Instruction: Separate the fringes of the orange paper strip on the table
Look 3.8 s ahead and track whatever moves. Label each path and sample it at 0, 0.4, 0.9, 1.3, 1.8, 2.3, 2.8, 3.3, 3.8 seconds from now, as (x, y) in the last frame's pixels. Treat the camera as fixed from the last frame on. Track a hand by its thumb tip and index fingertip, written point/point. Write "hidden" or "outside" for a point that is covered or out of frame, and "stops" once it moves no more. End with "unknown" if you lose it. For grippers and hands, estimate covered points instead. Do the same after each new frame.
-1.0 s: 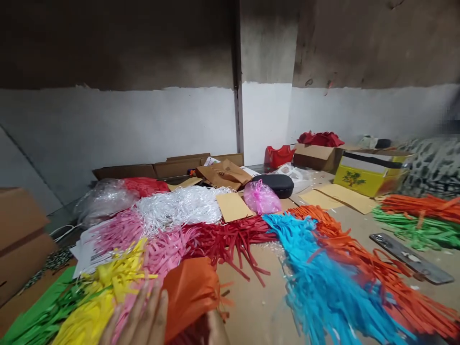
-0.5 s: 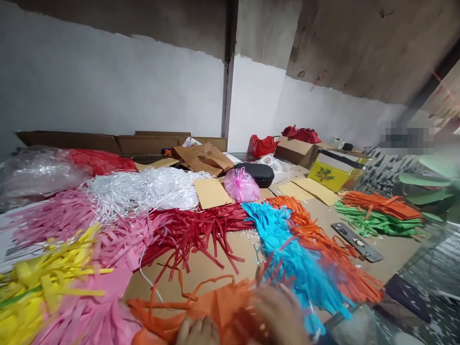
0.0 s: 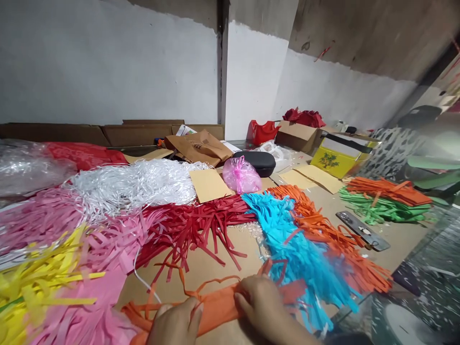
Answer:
orange fringed paper strip: (217, 308) (219, 307) (221, 302) (218, 300) (219, 298) (222, 297) (220, 294) (219, 302) (221, 301)
right hand: (242, 295)/(244, 303) (241, 297)/(242, 301) (246, 310)/(244, 313) (244, 301)/(243, 303) (242, 288)/(246, 296) (244, 290)/(239, 289) (236, 294)/(232, 287) (242, 290)/(245, 291) (237, 292)/(239, 293)

